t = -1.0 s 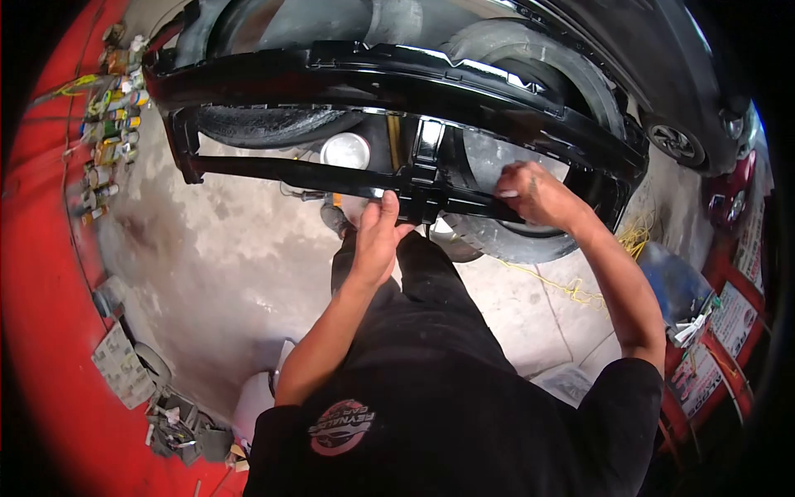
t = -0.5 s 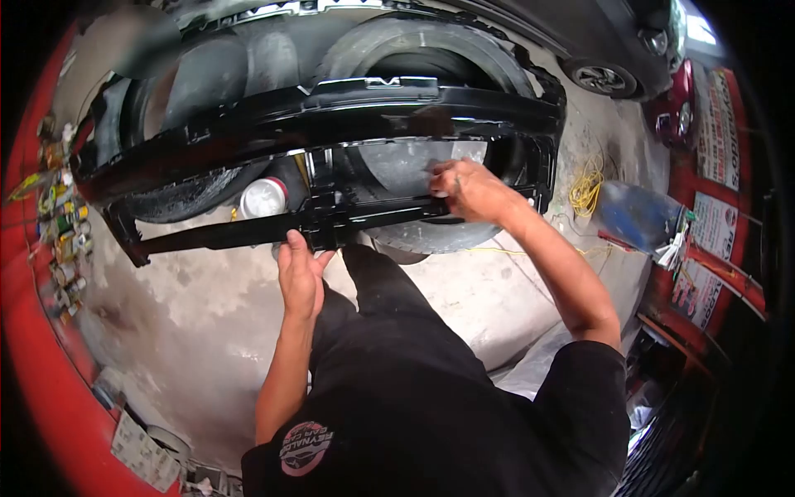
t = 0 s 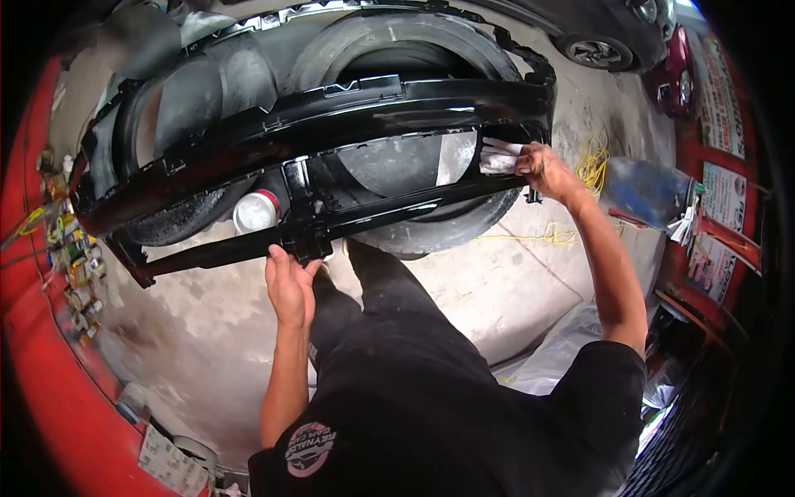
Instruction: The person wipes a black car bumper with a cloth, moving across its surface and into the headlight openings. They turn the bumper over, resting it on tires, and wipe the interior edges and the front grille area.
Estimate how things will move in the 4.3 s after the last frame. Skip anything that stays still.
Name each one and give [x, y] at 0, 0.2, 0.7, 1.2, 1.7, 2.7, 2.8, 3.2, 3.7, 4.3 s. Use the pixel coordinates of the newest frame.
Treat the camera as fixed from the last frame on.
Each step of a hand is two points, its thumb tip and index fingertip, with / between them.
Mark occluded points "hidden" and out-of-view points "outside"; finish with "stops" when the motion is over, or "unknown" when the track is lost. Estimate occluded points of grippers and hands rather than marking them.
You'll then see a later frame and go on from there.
white cloth: [501, 157] [515, 154] [542, 152] [529, 136] [538, 143] [442, 148] [456, 185] [560, 152] [544, 138] [550, 161]
left hand: [271, 242]/[289, 227] [271, 243]/[289, 227] [275, 243]/[295, 228] [276, 245]/[295, 229] [275, 245]/[295, 229] [279, 245]/[298, 228] [280, 245]/[299, 228] [277, 243]/[297, 226] [284, 245]/[305, 230] [279, 246]/[299, 224]
right hand: [531, 171]/[520, 171] [539, 170]/[532, 168] [532, 134]/[530, 130] [525, 134]/[537, 118] [520, 130]/[526, 125] [443, 153]/[445, 144] [475, 172]/[472, 156] [556, 153]/[561, 138] [541, 138]/[549, 125] [556, 176]/[555, 167]

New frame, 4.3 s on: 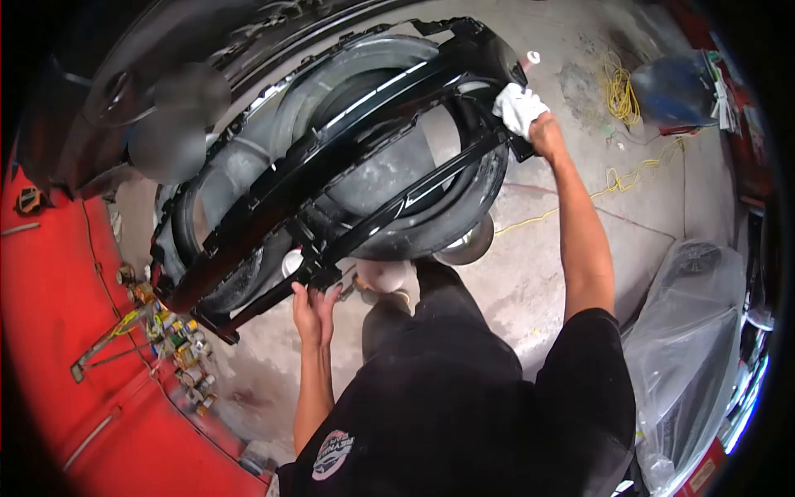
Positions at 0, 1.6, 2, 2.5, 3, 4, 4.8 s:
white cloth: [519, 109] [343, 238] [343, 242] [304, 254] [248, 302] [192, 356] [190, 333]
left hand: [294, 283]/[309, 263] [280, 285]/[305, 271] [286, 278]/[300, 265] [282, 279]/[294, 263] [292, 281]/[298, 269] [200, 357]/[194, 353] [204, 334]/[188, 325]
right hand: [533, 120]/[529, 112] [338, 241]/[335, 238] [328, 231]/[321, 228] [315, 244]/[305, 249] [296, 266]/[297, 260] [239, 335]/[219, 324] [239, 329]/[222, 320]

